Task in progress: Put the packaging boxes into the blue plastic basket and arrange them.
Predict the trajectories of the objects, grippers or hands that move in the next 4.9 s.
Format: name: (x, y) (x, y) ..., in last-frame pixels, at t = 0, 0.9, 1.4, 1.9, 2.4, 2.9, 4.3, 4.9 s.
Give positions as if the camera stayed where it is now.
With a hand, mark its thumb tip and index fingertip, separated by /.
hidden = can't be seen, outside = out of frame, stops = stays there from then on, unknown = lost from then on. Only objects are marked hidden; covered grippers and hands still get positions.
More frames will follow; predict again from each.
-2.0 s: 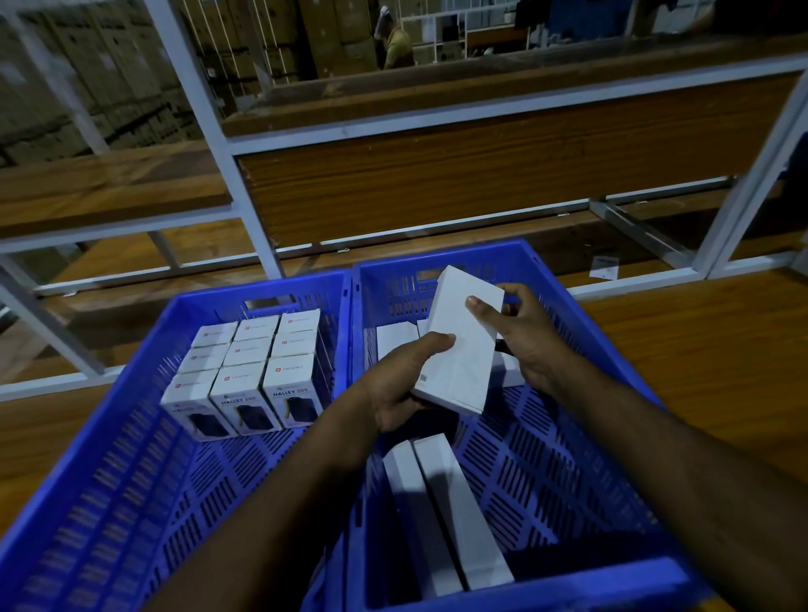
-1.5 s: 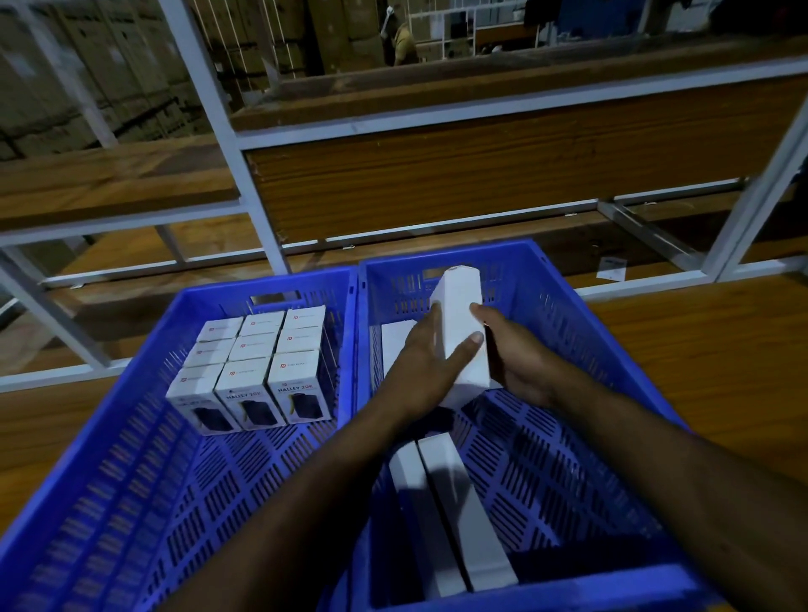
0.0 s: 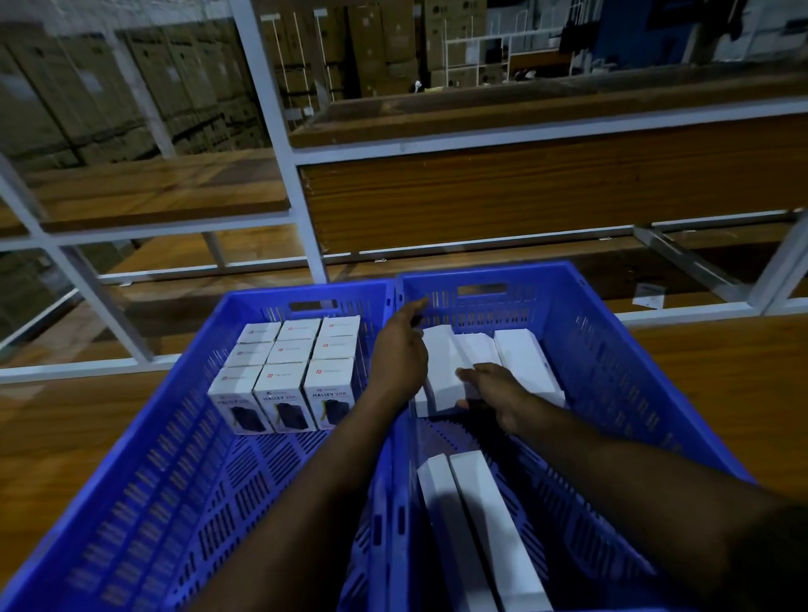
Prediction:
plain white packaging box: (442, 366) (440, 366) (437, 368) (452, 352) stops
plain white packaging box: (497, 527) (497, 527) (498, 533) (529, 517) (501, 367) (504, 358) (513, 353) (490, 342)
left hand: (411, 331)/(421, 302) (433, 334)/(445, 318) (466, 366)/(471, 352) (468, 369)/(471, 346) (493, 360)/(450, 315) (472, 338)/(475, 328) (488, 337)/(501, 347) (455, 335)/(459, 333)
right hand: (455, 368)/(471, 366) (446, 395)/(468, 387) (453, 486)/(454, 463) (512, 458)/(508, 454) (525, 336)/(519, 333) (532, 311)/(513, 314) (509, 313)/(511, 312) (480, 363)/(488, 350)

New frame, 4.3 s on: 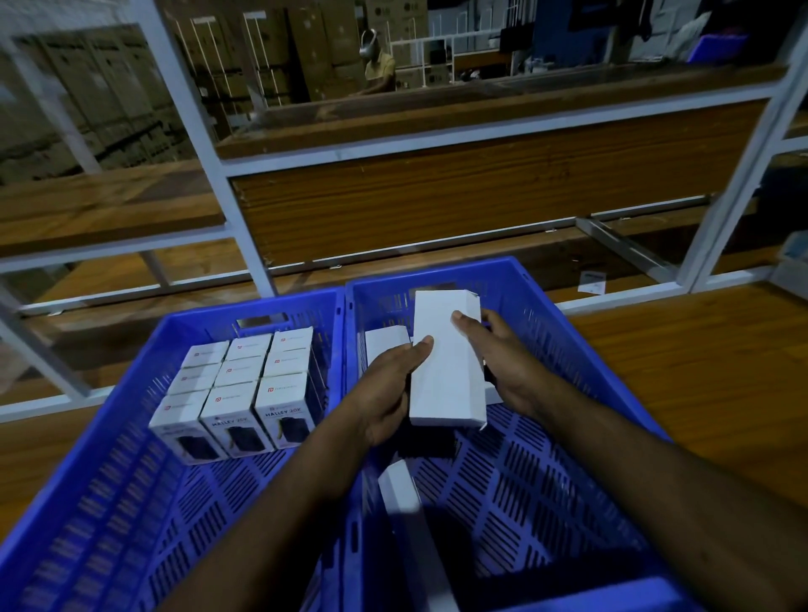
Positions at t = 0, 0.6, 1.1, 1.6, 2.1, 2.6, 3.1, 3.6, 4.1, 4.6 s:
plain white packaging box: (447, 357) (423, 349) (468, 342) (434, 358) (433, 356) (426, 352) stops
plain white packaging box: (417, 535) (417, 535) (417, 535) (417, 535) (417, 535) (418, 540) (444, 515) (448, 474) (454, 372) (446, 357)
left hand: (434, 340)/(449, 348) (404, 340)/(408, 337) (400, 341)/(377, 320) (399, 341)/(379, 322) (399, 343)/(380, 322) (392, 343)/(377, 325) (392, 345)/(376, 324) (396, 344)/(379, 324) (432, 349)/(405, 340) (436, 328)/(458, 359)
right hand: (454, 314)/(458, 312) (429, 366)/(438, 351) (475, 344)/(491, 349) (430, 382)/(456, 352) (449, 396)/(459, 350) (387, 488)/(409, 460) (415, 485)/(423, 438) (414, 451)/(430, 404) (449, 336)/(466, 333) (468, 312)/(467, 301)

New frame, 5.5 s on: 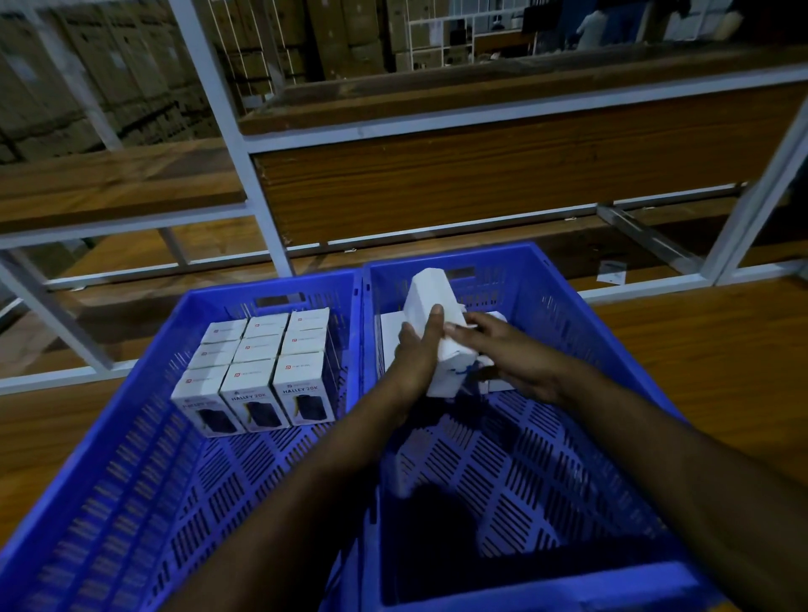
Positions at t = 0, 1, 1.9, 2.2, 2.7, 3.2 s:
plain white packaging box: (439, 331) (510, 330) (502, 331) (502, 332) (496, 329) (495, 327)
left hand: (441, 309)/(420, 318) (462, 343)/(449, 326) (446, 416)/(425, 393) (441, 416)/(423, 380) (444, 386)/(425, 352) (451, 395)/(427, 356)
right hand: (442, 327)/(440, 323) (519, 338)/(530, 340) (483, 378)/(477, 389) (477, 388)/(466, 387) (505, 346)/(510, 327) (481, 350)/(492, 322)

